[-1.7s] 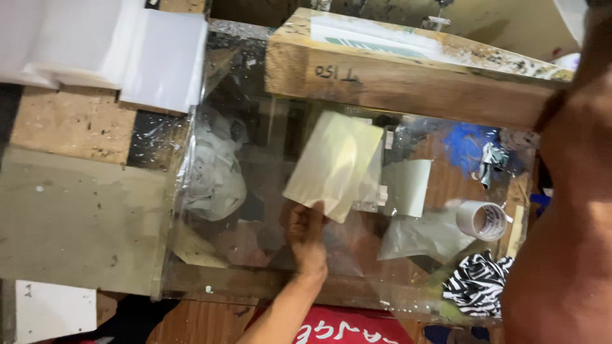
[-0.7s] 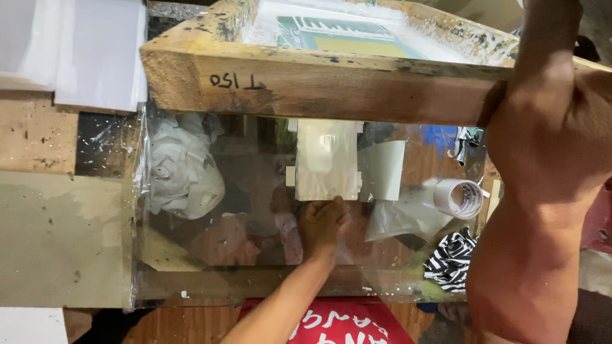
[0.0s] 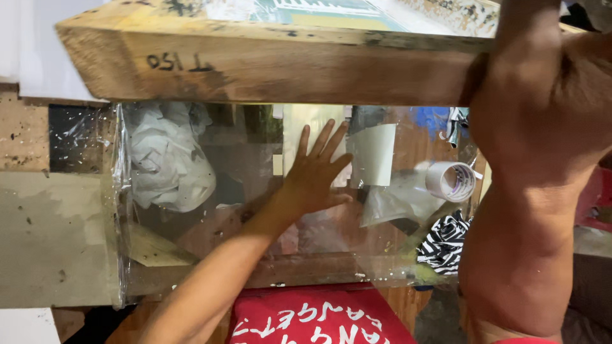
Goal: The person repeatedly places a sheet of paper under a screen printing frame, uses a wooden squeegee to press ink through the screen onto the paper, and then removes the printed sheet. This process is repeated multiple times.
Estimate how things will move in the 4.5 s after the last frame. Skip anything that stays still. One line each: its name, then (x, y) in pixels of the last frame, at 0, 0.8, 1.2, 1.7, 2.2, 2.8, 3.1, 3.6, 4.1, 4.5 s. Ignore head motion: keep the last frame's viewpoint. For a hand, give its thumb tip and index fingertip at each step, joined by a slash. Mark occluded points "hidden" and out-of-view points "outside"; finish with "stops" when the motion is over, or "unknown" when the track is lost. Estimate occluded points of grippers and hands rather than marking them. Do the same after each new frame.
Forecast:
wooden screen printing frame: (320, 40) (324, 52) (329, 55) (330, 58) (330, 64) (321, 97) (319, 109) (321, 117) (313, 112) (316, 111)
wooden squeegee: hidden hidden hidden hidden hidden (376, 166) (331, 103) (310, 14) (315, 199) (320, 182)
translucent rectangular sheet: (314, 139) (314, 146) (314, 147) (314, 150) (315, 154) hidden hidden hidden hidden hidden
left hand: (347, 202)/(349, 160) (312, 151)/(271, 117) (317, 173)/(280, 126) (319, 197)/(290, 136) (318, 193)/(291, 139) (319, 281)/(266, 227) (302, 266)/(277, 231) (304, 260)/(282, 243) (292, 250)/(282, 237) (285, 225)/(283, 230)
right hand: outside/(563, 87) (494, 80)/(496, 114) (529, 80)/(532, 109) unknown

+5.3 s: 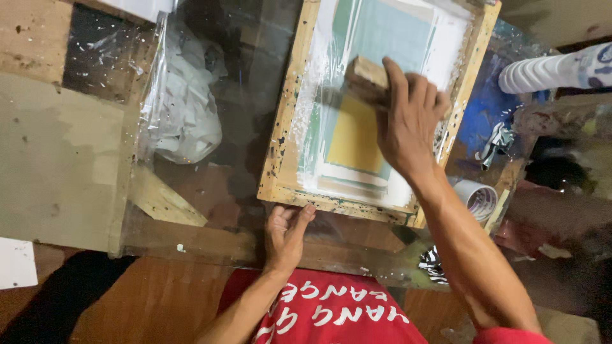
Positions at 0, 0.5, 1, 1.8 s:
wooden squeegee: (384, 84) (359, 155) (380, 68) (367, 142)
right hand: (377, 114)/(387, 63) (357, 168)/(358, 136) (373, 89)/(383, 48) (364, 155)/(365, 125)

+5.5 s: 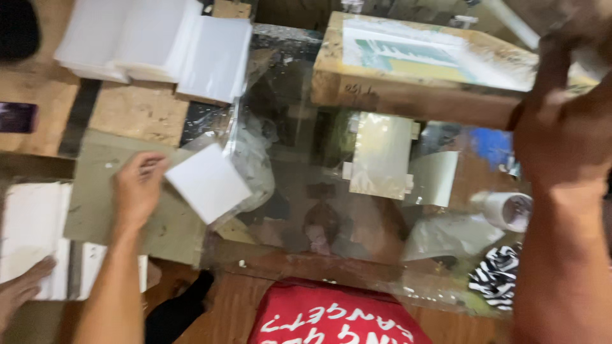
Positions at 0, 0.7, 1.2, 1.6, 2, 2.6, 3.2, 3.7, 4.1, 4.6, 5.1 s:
wooden screen printing frame: hidden (393, 118) (388, 124) (385, 126) (388, 124) (384, 127) (383, 129) (388, 132) (386, 130) stops
wooden squeegee: hidden (429, 173) (389, 194) (391, 96) (396, 152) (381, 173) (386, 105) (376, 161) (376, 164) (379, 156) (384, 94)
left hand: (166, 162)/(164, 157) (355, 240)/(337, 229) (353, 244)/(333, 234) (353, 243)/(335, 234) (345, 227)/(337, 220) (343, 223)/(336, 227) (347, 219)/(342, 226) (348, 223)/(342, 225) (346, 223)/(340, 223) (348, 224)/(341, 222) (347, 227)/(332, 240)

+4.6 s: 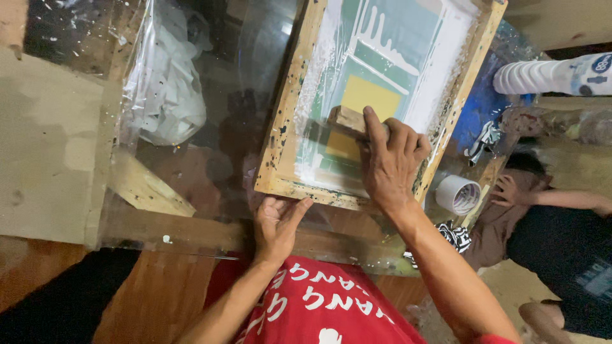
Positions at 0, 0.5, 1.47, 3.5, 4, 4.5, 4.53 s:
wooden screen printing frame: (380, 91) (381, 90) outside hidden hidden outside outside
wooden squeegee: (368, 129) (399, 44) hidden hidden hidden outside outside
translucent rectangular sheet: hidden hidden (374, 118) (200, 109) stops
translucent rectangular sheet: hidden hidden hidden (386, 128) (379, 129) (372, 138) (370, 141)
left hand: (310, 200)/(300, 192) (310, 206)/(290, 220) (361, 64)/(363, 53) (312, 121)/(309, 98) (362, 129)/(346, 106) (351, 165)/(342, 110) (349, 174)/(342, 116)
right hand: (362, 138)/(369, 110) (393, 79)/(405, 20) outside unknown

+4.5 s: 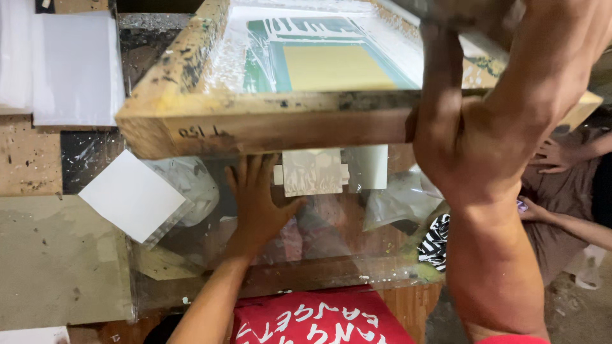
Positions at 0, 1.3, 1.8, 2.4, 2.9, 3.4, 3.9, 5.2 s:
wooden screen printing frame: (335, 69) (318, 124) (330, 128) (315, 120) (309, 121) (306, 122) (303, 123) (308, 127)
wooden squeegee: (483, 24) (311, 52) (281, 24) (304, 53) (306, 122) (321, 210) (301, 101) (305, 125)
left hand: (306, 201)/(278, 157) (309, 267)/(272, 242) (305, 257)/(287, 234) (307, 264)/(287, 237) (300, 264)/(279, 248) (299, 258)/(277, 249) (302, 257)/(281, 245) (291, 232)/(285, 236)
right hand: (445, 21)/outside (327, 68)/(310, 46) (300, 42)/(280, 18) (316, 65)/(303, 43) (317, 130)/(303, 113) (342, 224)/(317, 197) (313, 119)/(295, 93) (315, 138)/(293, 111)

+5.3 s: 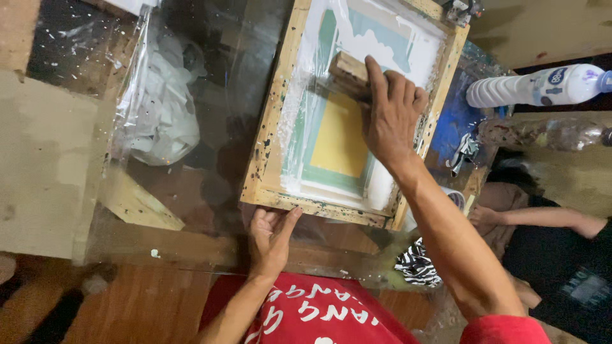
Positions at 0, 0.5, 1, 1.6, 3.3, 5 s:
wooden screen printing frame: (356, 105) (359, 104) (358, 103) (357, 107) (471, 12) hidden
wooden squeegee: (368, 78) (346, 166) (360, 132) (345, 165) hidden hidden
left hand: (300, 208)/(288, 207) (302, 209)/(288, 204) (302, 207)/(288, 206) (303, 206)/(289, 204) (356, 77)/(352, 63) (353, 94)/(356, 92)
right hand: (364, 103)/(371, 60) (342, 181)/(343, 149) (352, 153)/(359, 114) (344, 180)/(345, 146) outside unknown

